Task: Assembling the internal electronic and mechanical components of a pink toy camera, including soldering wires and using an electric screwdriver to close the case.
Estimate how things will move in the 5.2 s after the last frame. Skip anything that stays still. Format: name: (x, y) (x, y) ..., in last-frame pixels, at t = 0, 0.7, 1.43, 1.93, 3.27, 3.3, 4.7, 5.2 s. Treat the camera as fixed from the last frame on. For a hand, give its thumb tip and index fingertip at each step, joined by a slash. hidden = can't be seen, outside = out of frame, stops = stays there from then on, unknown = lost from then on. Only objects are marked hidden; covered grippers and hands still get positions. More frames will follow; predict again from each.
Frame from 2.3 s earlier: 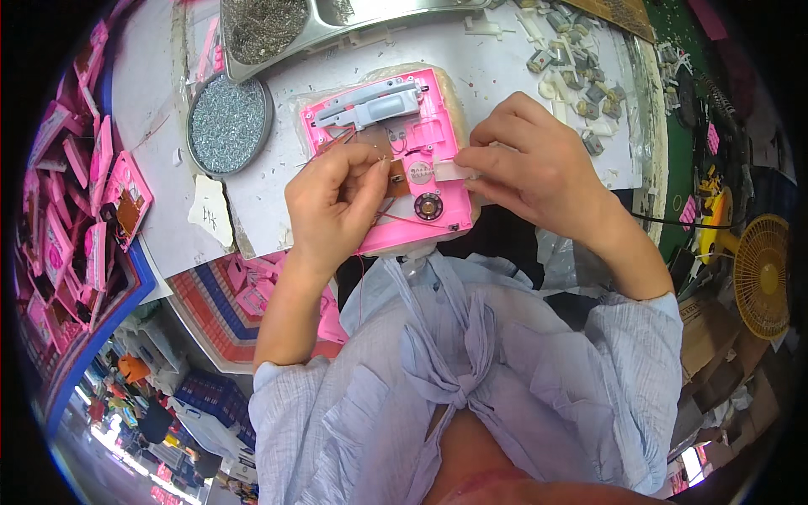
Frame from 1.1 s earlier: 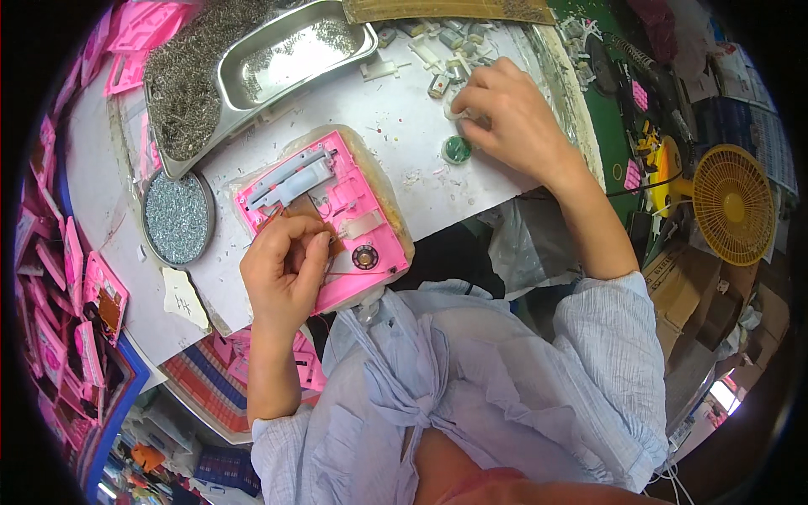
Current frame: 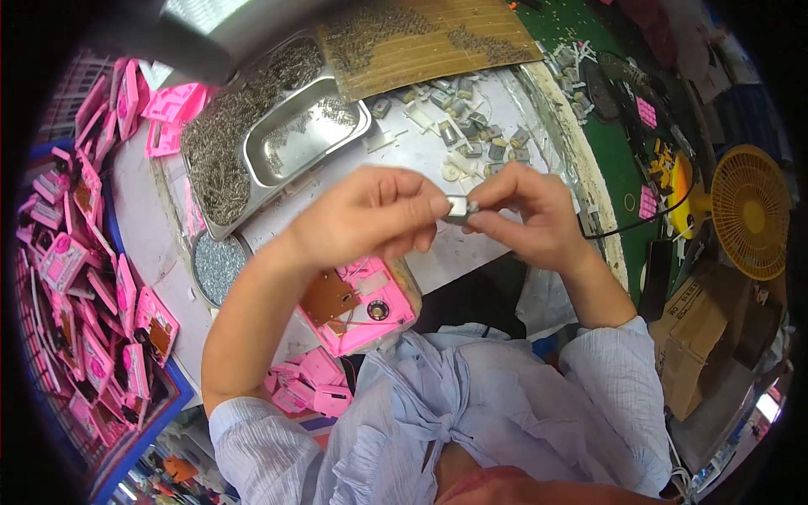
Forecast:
small grey motor with white gear: (460, 210) (457, 239) (507, 213) (473, 199) (392, 295) (395, 297) (392, 211) (378, 241)
left hand: (443, 203)/(438, 231) (394, 32)/(392, 23) (396, 25)/(381, 22) (416, 78)/(410, 69) (379, 313)/(367, 308) (378, 313)/(367, 310) (369, 269)/(367, 264) (364, 306)/(359, 298)
right hand: (470, 225)/(471, 202) (481, 262)/(481, 247) (499, 243)/(486, 181) (482, 211)/(464, 183) (402, 318)/(371, 279) (406, 319)/(376, 287) (399, 226)/(385, 201) (391, 254)/(373, 232)

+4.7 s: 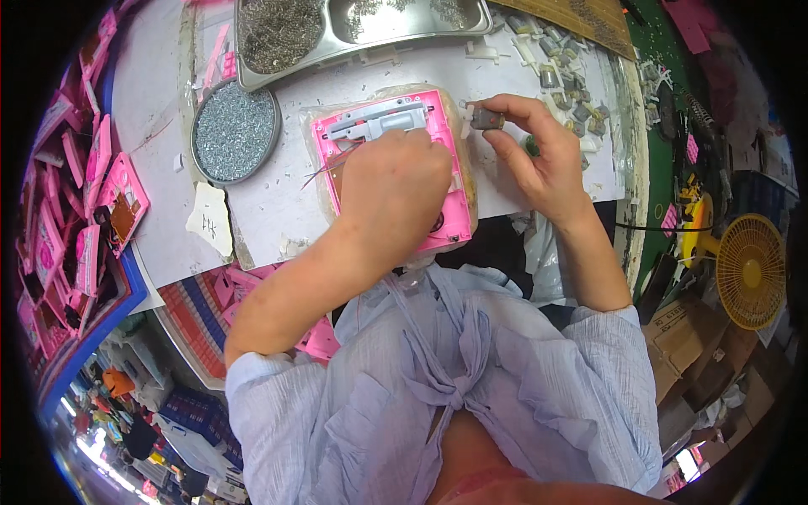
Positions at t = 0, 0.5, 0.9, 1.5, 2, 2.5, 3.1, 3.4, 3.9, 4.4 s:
small grey motor with white gear: (486, 119) (453, 145) (435, 148) hidden hidden hidden (433, 148) stops
black-handled soldering iron: hidden hidden hidden hidden hidden hidden hidden (717, 158) (540, 223) (526, 216)
left hand: (424, 173)/(425, 166) (410, 212)/(412, 199) (356, 176)/(346, 161) (370, 201)/(365, 200) (331, 217)/(296, 194) (413, 159)/(420, 146) (416, 167)/(413, 158) (426, 167)/(422, 158) stops
right hand: (487, 136)/(487, 104) (462, 163)/(458, 131) (447, 158)/(441, 139) (404, 175)/(394, 163) (402, 161)/(392, 150) (432, 152)/(434, 139) (707, 182)/(702, 176) (734, 180)/(725, 163) (520, 227)/(536, 205) (505, 221)/(524, 201)

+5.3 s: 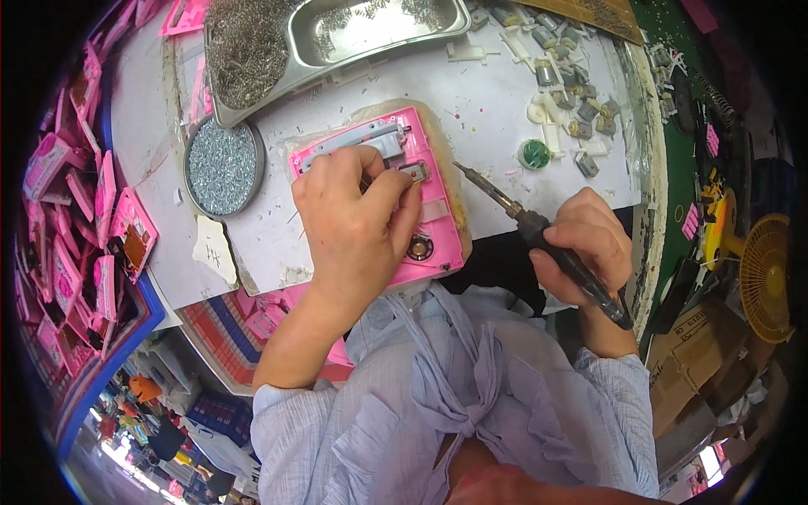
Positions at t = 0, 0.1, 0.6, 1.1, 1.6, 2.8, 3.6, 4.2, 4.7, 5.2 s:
black-handled soldering iron: (545, 240) (549, 239) (551, 237) (530, 223) (519, 225) (540, 221) (447, 148) (407, 149) (473, 146) (477, 224)
left hand: (408, 195)/(403, 187) (408, 194)/(402, 186) (407, 192)/(402, 180) (398, 184)/(403, 170) (401, 184)/(405, 169) (344, 193)/(322, 177) (377, 184)/(371, 173) (377, 190)/(370, 186) (365, 187)/(358, 183) (361, 180)/(351, 179)
right hand: (527, 245)/(549, 228) (530, 245)/(552, 228) (532, 244)/(554, 226) (511, 228)/(532, 210) (504, 233)/(517, 212) (523, 226)/(540, 209) (415, 180)/(412, 118) (387, 176)/(364, 136) (431, 178)/(441, 136) (459, 230)/(468, 207)

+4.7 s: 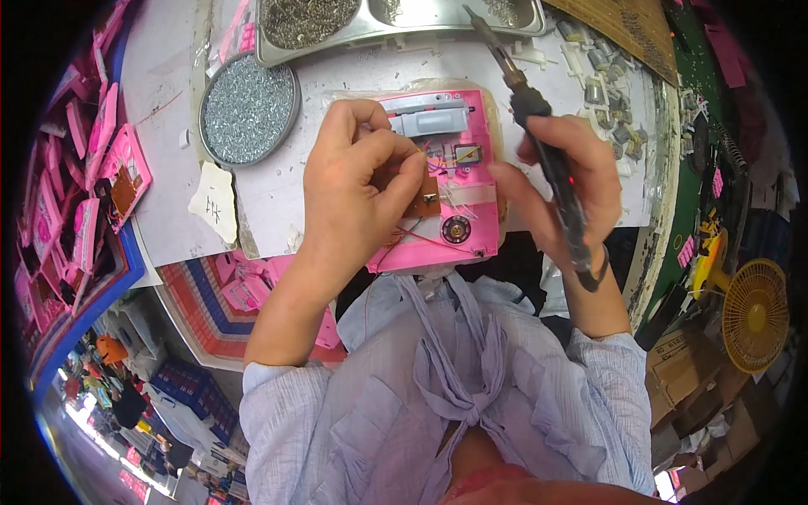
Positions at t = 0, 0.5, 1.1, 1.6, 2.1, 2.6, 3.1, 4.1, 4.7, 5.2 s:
black-handled soldering iron: (545, 141) (534, 215) (516, 213) (531, 209) (523, 204) (524, 201) (537, 215) (571, 206) (589, 219) (588, 222)
left hand: (412, 158)/(406, 153) (409, 150)/(399, 147) (410, 148)/(401, 147) (410, 148)/(400, 151) (408, 148)/(400, 149) (411, 148)/(400, 148) (410, 147)/(399, 149) (413, 188)/(431, 140) (411, 177)/(426, 123) (445, 215)/(466, 199)
right hand: (492, 162)/(523, 124) (508, 218)/(533, 196) (495, 214)/(507, 205) (510, 210)/(522, 191) (505, 205)/(511, 188) (507, 202)/(513, 184) (516, 215)/(532, 197) (550, 211)/(576, 190) (569, 221)/(596, 202) (567, 222)/(596, 204)

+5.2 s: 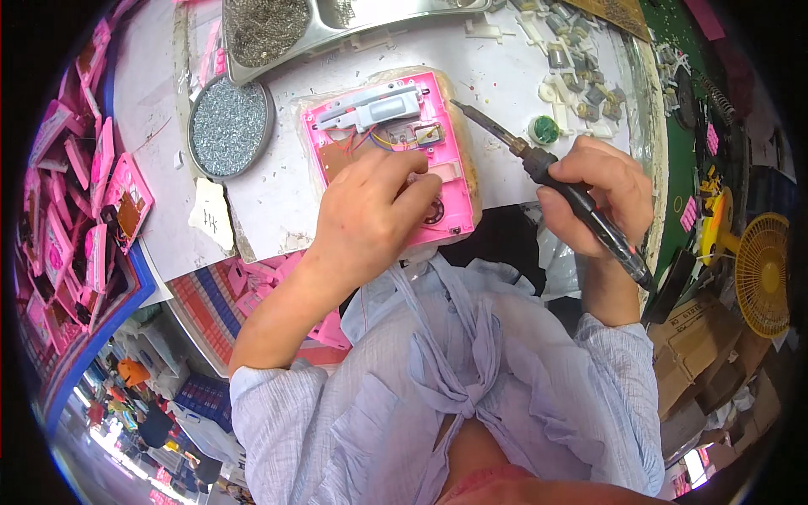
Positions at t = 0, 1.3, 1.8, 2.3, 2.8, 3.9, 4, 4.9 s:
black-handled soldering iron: (555, 182) (542, 227) (535, 225) (558, 220) (545, 228) (640, 206) (639, 205) (718, 209)
left hand: (420, 199)/(435, 180) (419, 199)/(415, 187) (418, 201)/(414, 188) (412, 202)/(417, 189) (410, 207)/(424, 189) (408, 210)/(425, 192) (408, 211)/(424, 192) (414, 221)/(414, 205)
right hand: (535, 187)/(558, 161) (525, 237)/(526, 220) (517, 233)/(517, 216) (545, 232)/(549, 208) (528, 238)/(530, 219) (644, 208)/(645, 187) (644, 208)/(646, 187) (724, 198)/(724, 190)

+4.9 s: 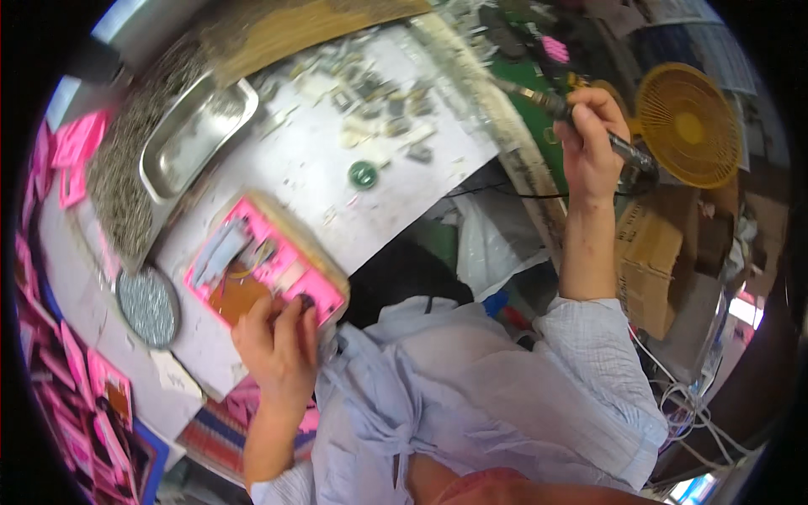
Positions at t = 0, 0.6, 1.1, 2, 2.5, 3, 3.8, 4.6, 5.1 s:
pink plastic back cover: hidden hidden hidden hidden hidden hidden outside outside (474, 19)
left hand: (307, 312)/(296, 303) (264, 340)/(240, 336) (265, 290)/(250, 280) (257, 273)/(245, 262) (265, 266)/(248, 248) (266, 260)/(251, 246) (258, 264)/(238, 253) (300, 283)/(273, 247) (311, 293)/(277, 251)
right hand: (577, 103)/(574, 95) (573, 33)/(558, 30) (284, 246)/(290, 223) (283, 230)/(297, 219) (280, 232)/(290, 221) (284, 229)/(301, 224) outside unknown

